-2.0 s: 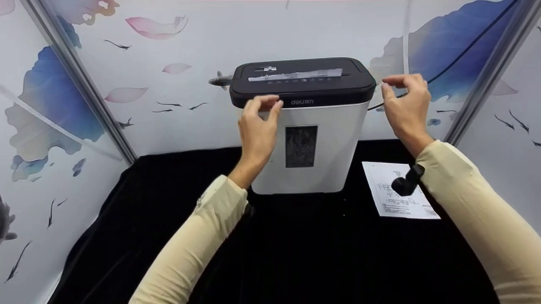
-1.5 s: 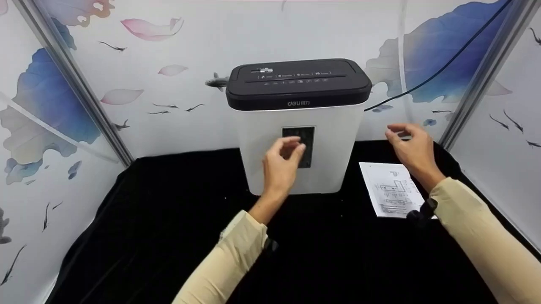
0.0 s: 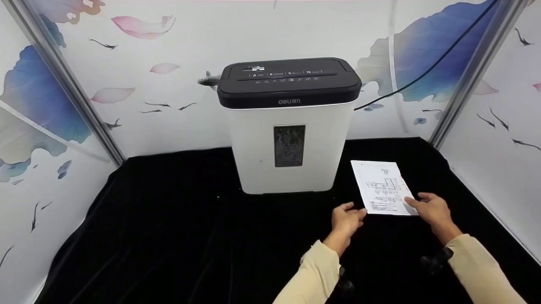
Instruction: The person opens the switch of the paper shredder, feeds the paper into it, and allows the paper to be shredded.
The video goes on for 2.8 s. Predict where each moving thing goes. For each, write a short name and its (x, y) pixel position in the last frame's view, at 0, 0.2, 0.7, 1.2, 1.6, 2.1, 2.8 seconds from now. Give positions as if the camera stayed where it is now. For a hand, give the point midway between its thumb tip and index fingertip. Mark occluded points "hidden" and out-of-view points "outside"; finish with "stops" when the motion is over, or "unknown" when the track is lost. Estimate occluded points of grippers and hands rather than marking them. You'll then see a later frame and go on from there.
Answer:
white paper sheet with printed diagram: (383, 187) (383, 187) (383, 190) (380, 179) (380, 175) (378, 167) (348, 136)
left hand: (363, 208) (366, 207) (362, 208) (355, 209) (353, 198) (347, 187) (321, 167)
right hand: (416, 197) (416, 199) (411, 206) (408, 201) (407, 199) (404, 191) (380, 161)

